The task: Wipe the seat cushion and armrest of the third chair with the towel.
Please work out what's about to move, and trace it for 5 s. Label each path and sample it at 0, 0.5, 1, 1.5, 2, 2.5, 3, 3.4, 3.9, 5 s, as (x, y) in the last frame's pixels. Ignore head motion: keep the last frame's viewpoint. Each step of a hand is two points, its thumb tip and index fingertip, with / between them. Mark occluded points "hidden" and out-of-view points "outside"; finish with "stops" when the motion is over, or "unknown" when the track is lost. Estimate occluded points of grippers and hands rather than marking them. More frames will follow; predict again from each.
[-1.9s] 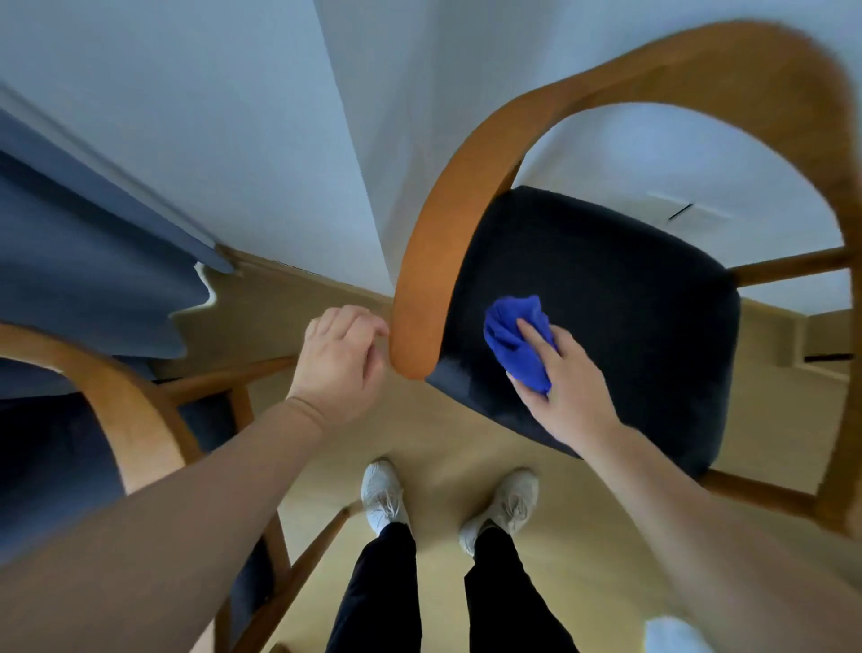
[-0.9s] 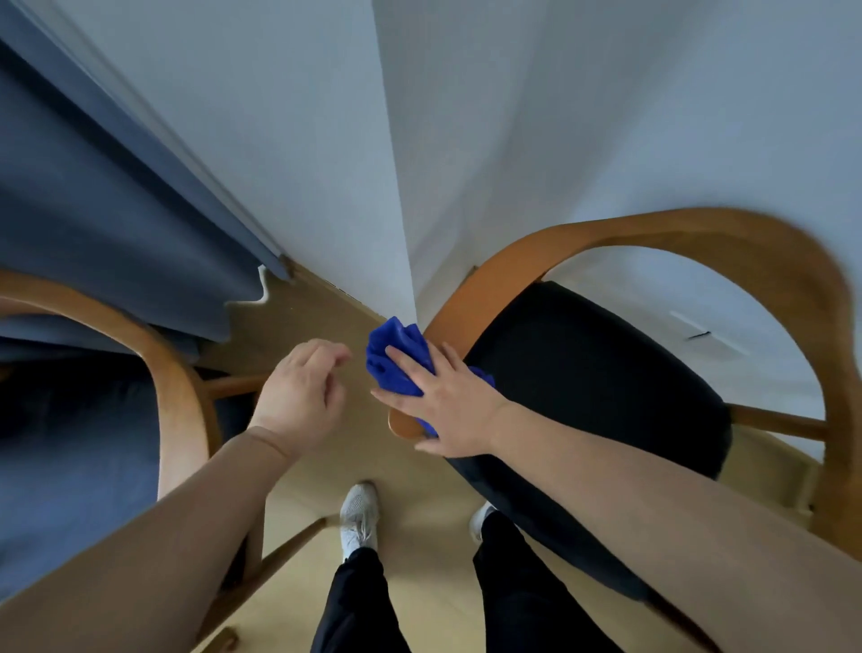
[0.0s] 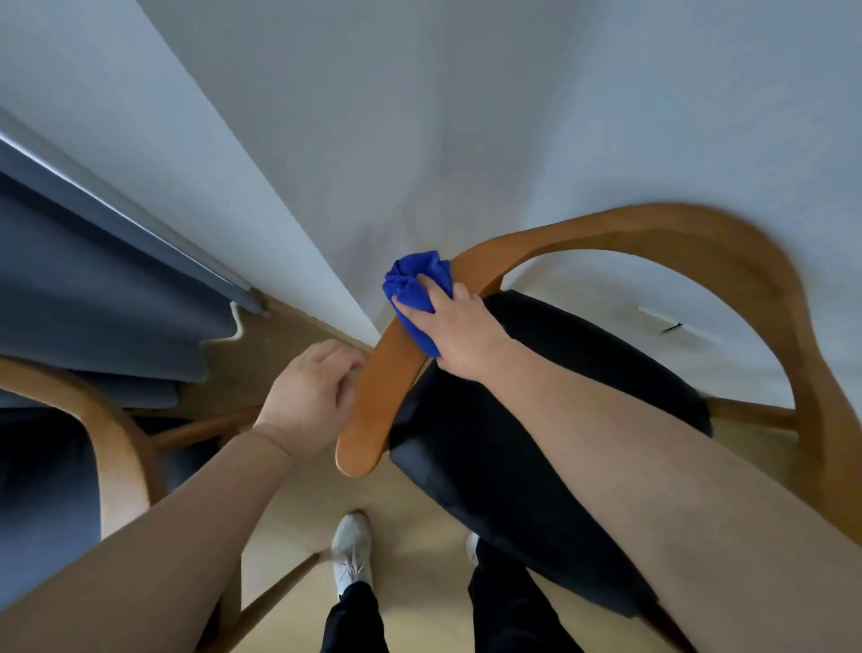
blue towel: (420, 294) (484, 241) (561, 217) (635, 225) (714, 251) (776, 297) (834, 372) (846, 437) (839, 557) (757, 605)
left hand: (340, 382)/(359, 369) (406, 372)/(424, 359) (442, 356)/(464, 346) (500, 328)/(516, 315) (564, 319)/(581, 308) (611, 329)/(628, 317) (662, 354)/(681, 340) (700, 384)/(720, 374) (662, 453)/(684, 448) (537, 427)/(566, 409)
right hand: (444, 347)/(400, 290) (512, 302)/(467, 241) (581, 274)/(543, 217) (657, 281)/(616, 223) (733, 314)/(695, 249) (777, 355)/(756, 288) (809, 406)/(834, 327) (814, 452)/outside (797, 565)/outside (733, 609)/(846, 572)

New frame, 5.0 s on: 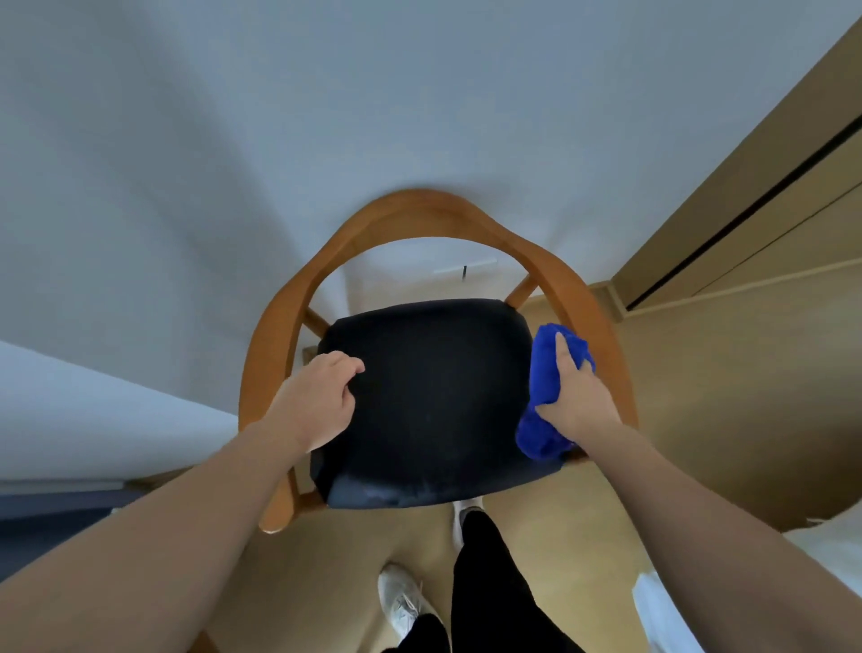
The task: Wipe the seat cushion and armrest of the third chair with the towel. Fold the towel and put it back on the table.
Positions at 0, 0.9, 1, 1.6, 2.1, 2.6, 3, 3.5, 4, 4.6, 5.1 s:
blue towel: (550, 388) (410, 244) (392, 247) (366, 301) (405, 243) (332, 301) (347, 333) (133, 409) outside hidden hidden
left hand: (352, 383)/(366, 360) (301, 343)/(297, 292) (302, 343)/(297, 292) (291, 345)/(297, 295) (290, 348)/(297, 294) (289, 349)/(295, 295) (267, 354)/(265, 318) (137, 412)/(109, 342) outside unknown
right hand: (543, 400)/(566, 335) (392, 245)/(443, 227) (378, 249)/(429, 228) (358, 311)/(381, 262) (388, 255)/(425, 221) (325, 321)/(330, 273) (348, 350)/(332, 294) (165, 451)/(34, 322) unknown

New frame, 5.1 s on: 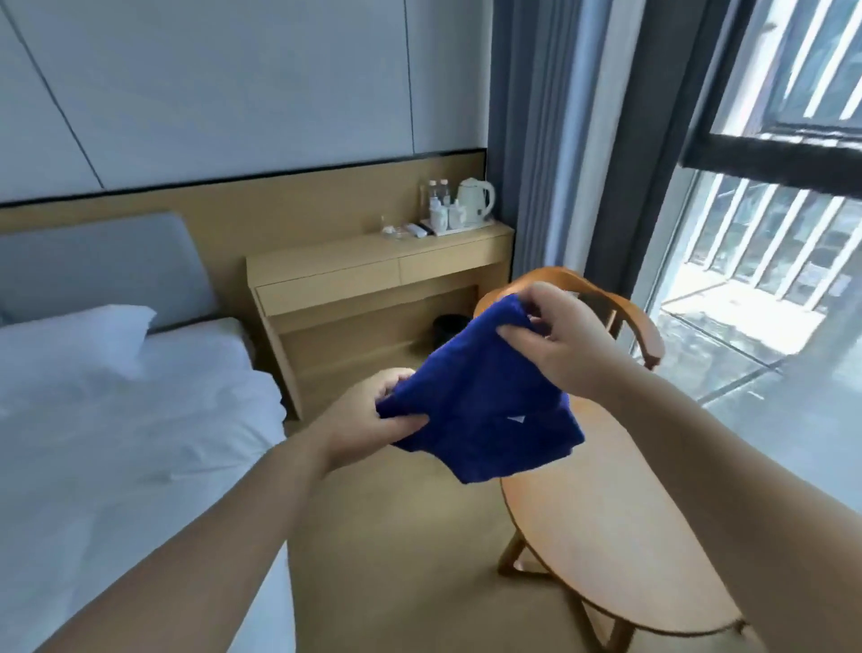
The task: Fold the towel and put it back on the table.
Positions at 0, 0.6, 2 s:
blue towel: (485, 399) (340, 289) (310, 239)
left hand: (428, 415)/(434, 388) (300, 279)/(298, 276) (293, 228)/(289, 228)
right hand: (502, 322)/(501, 315) (354, 244)/(357, 246) (324, 224)/(328, 227)

